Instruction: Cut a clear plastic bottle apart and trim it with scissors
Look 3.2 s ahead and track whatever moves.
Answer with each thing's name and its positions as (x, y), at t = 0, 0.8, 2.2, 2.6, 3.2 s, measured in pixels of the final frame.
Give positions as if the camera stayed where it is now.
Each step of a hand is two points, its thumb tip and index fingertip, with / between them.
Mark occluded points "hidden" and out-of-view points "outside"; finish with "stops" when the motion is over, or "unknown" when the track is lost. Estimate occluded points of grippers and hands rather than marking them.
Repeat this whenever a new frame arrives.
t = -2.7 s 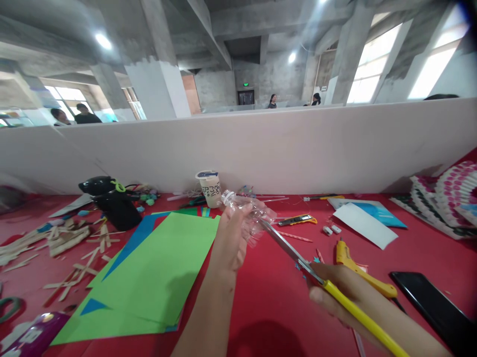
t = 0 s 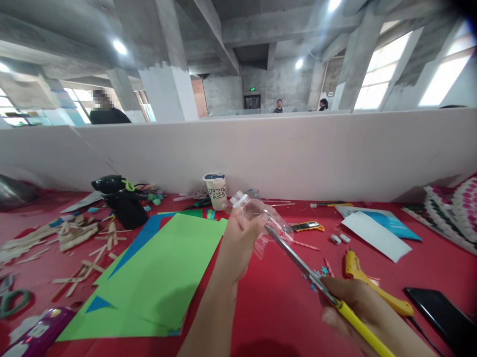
clear plastic bottle top section: (261, 219) (268, 224) (275, 226) (272, 223) (251, 215)
left hand: (266, 213)/(267, 209) (280, 220)/(276, 215) (286, 226)/(280, 215) (283, 224)/(277, 214) (253, 209)/(253, 204)
right hand: (323, 308)/(339, 316) (328, 315)/(344, 322) (327, 312)/(348, 325) (325, 320)/(342, 328) unknown

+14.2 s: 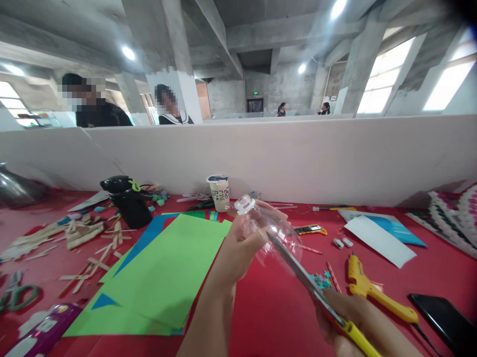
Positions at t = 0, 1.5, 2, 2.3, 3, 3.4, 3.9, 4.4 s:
clear plastic bottle top section: (268, 228) (274, 231) (279, 236) (277, 236) (254, 214) (303, 243) (300, 238) (304, 233)
scissors with yellow and red handles: hidden hidden hidden hidden (344, 291) (377, 259) (377, 253) (371, 252)
left hand: (275, 229)/(276, 217) (281, 232)/(280, 218) (290, 238)/(289, 220) (285, 238)/(286, 214) (264, 215)/(260, 206) (316, 260)/(310, 230) (300, 227)/(300, 213) (305, 223)/(302, 216)

